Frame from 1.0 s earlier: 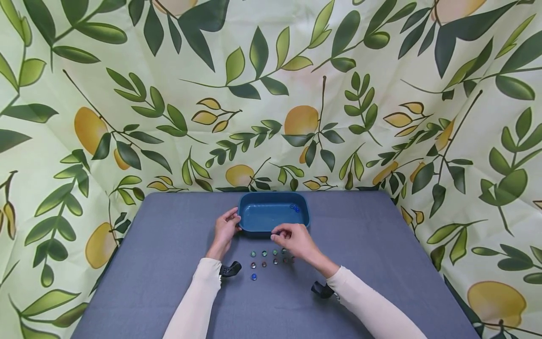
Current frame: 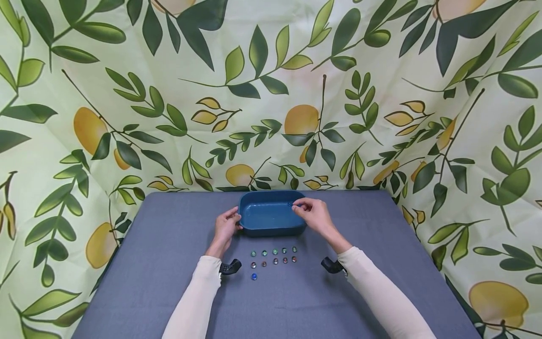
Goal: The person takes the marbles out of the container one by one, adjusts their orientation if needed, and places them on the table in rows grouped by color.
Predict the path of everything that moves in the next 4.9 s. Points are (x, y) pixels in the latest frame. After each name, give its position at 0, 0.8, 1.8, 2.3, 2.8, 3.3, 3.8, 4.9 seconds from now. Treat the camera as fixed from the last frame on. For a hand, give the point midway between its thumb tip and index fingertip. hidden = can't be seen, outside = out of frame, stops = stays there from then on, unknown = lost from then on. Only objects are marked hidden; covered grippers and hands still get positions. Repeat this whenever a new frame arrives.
dark blue glass marble: hidden hidden hidden hidden (258, 208) (260, 208) (262, 207) (270, 206)
right hand: (296, 208) (293, 202) (271, 201) (263, 205) (259, 207) (261, 209) (262, 207) (271, 206)

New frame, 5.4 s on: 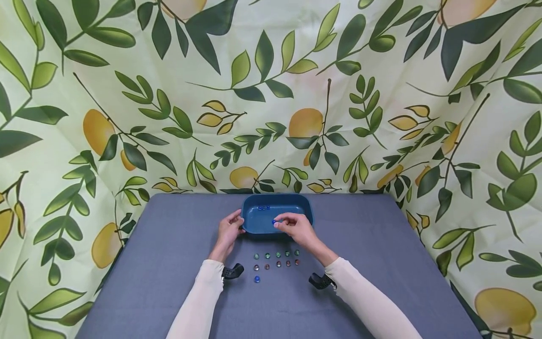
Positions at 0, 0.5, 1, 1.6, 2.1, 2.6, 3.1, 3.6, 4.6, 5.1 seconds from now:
dark blue glass marble: (275, 222) (275, 244) (272, 259) (269, 273) (269, 277) stops
right hand: (276, 225) (277, 248) (275, 264) (272, 278) (270, 280) (271, 281) (280, 260) (278, 222) (259, 204) (257, 207)

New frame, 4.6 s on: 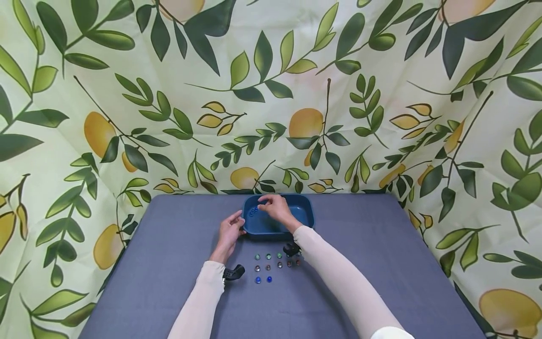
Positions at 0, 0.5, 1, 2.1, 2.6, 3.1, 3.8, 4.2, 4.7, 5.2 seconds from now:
blue glass marble: hidden hidden hidden (260, 210) (260, 203) (267, 203) (283, 221) (287, 239) (289, 260) (284, 273)
right hand: (260, 205) (257, 207) (257, 210) (260, 209) (260, 204) (266, 203) (283, 222) (290, 242) (293, 266) (286, 279)

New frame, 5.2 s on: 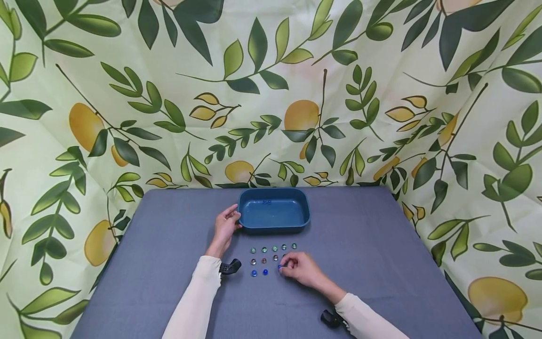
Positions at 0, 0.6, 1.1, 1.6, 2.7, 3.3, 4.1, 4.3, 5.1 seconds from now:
right hand: (282, 272) (281, 274) (287, 264) (290, 238) (277, 195) (270, 200) stops

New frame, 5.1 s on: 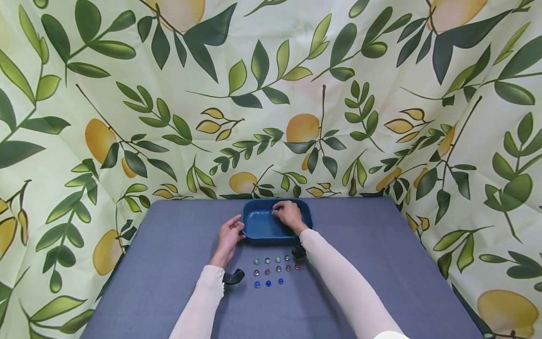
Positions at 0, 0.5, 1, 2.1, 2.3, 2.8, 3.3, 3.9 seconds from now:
light blue glass marble: (274, 212) (271, 209) (272, 215) (290, 250) (291, 257) (290, 271) (290, 277) (290, 278)
right hand: (275, 211) (271, 208) (272, 216) (291, 253) (291, 262) (290, 276) (291, 280) (291, 282)

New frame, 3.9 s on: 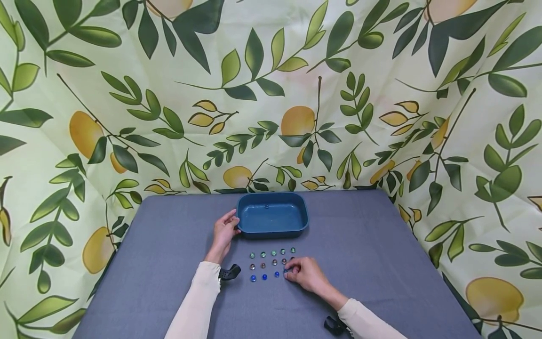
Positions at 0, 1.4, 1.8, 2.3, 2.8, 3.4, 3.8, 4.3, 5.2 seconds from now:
right hand: (287, 276) (287, 205) (280, 196) (272, 198) (268, 203) (268, 207) (268, 208) (269, 209) (271, 203)

